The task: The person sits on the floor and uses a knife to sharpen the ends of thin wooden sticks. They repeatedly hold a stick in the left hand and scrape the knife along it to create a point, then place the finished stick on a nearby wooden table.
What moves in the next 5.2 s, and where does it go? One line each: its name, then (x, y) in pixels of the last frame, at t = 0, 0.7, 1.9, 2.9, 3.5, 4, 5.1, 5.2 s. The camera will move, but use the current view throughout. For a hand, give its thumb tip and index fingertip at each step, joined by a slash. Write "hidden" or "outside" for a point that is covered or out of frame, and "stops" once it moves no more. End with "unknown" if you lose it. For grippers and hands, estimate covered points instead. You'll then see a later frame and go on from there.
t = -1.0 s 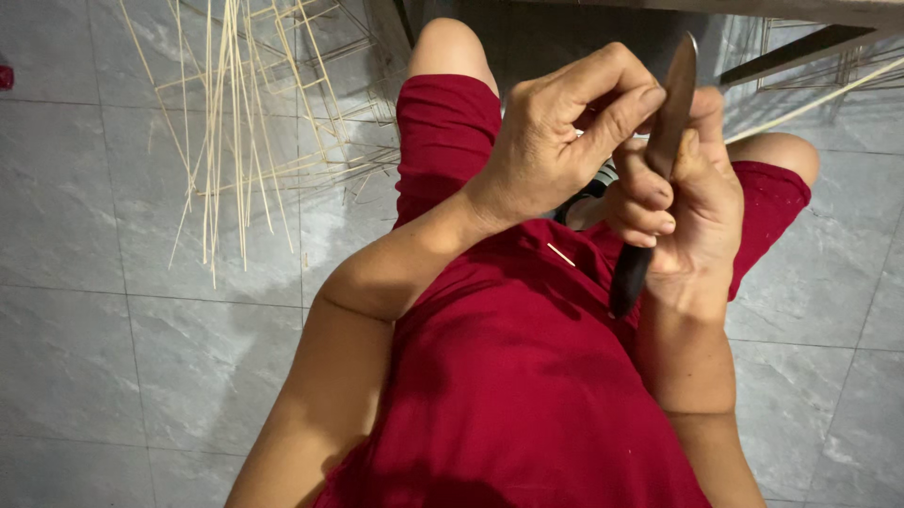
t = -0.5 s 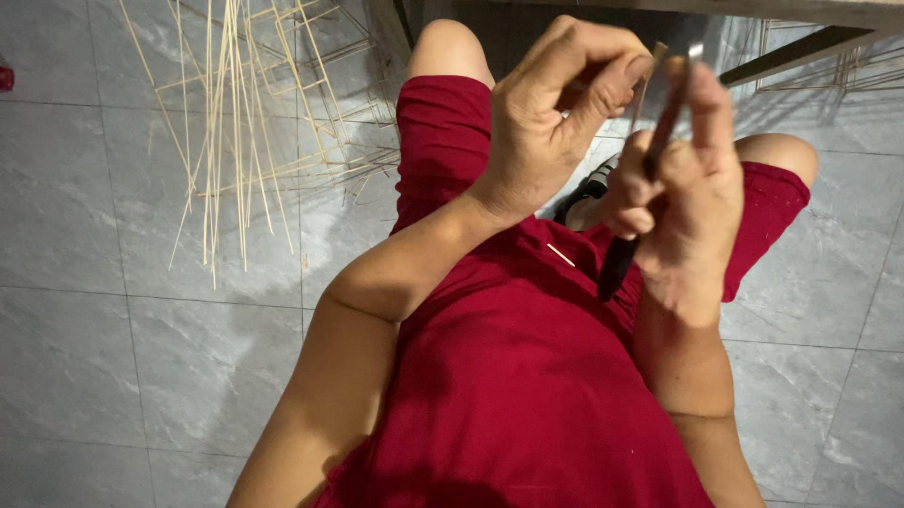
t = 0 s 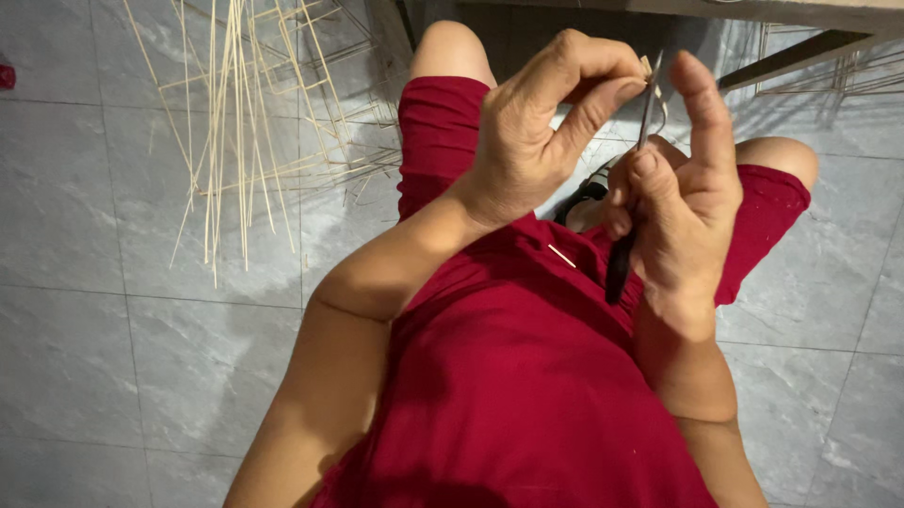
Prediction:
black-handled knife: (638, 172) (623, 212) (586, 186) (666, 140) (748, 152) (728, 136) (681, 101) (662, 97)
thin split bamboo stick: (650, 78) (650, 110) (653, 111) (656, 122) (597, 160) (605, 137) (518, 71) (541, 64)
left hand: (630, 83)/(628, 66) (622, 120)/(622, 97) (543, 182)/(538, 198) (612, 152)/(615, 172) (516, 197)/(526, 194) (564, 160)/(579, 173) (517, 80)/(534, 75) (542, 70)/(561, 67)
right hand: (639, 154)/(691, 75) (633, 181)/(639, 136) (578, 179)/(606, 134) (656, 131)/(671, 102) (768, 93)/(781, 77) (734, 79)/(742, 58) (678, 43)/(676, 11) (654, 51)/outside

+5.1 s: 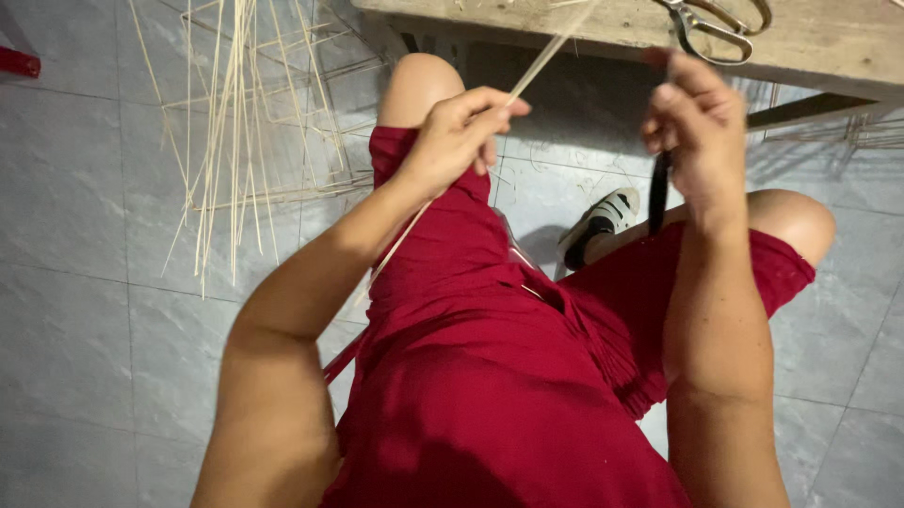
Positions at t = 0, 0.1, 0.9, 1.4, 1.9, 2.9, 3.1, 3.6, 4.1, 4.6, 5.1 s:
black-handled knife: (662, 144) (641, 140) (619, 122) (678, 102) (796, 118) (604, 129) (653, 116) (754, 131) (605, 133) (766, 117) (850, 135)
thin split bamboo stick: (506, 104) (528, 99) (544, 82) (539, 91) (494, 109) (545, 82) (539, 91) (537, 60) (549, 75) (516, 104) (497, 79)
left hand: (504, 113)/(521, 109) (529, 106)/(548, 103) (551, 82)/(553, 86) (543, 93)/(535, 98) (488, 113)/(482, 113) (548, 88)/(541, 92) (539, 95)/(533, 98) (546, 61)/(547, 63) (558, 86)/(551, 86) (519, 113)/(517, 110) (509, 99)/(505, 94)
right hand: (660, 89)/(661, 58) (633, 97)/(634, 47) (596, 88)/(598, 43) (665, 56)/(676, 26) (830, 40)/(852, 24) (579, 96)/(579, 58) (643, 65)/(649, 36) (802, 62)/(795, 51) (585, 90)/(584, 59) (788, 43)/(804, 14) outside

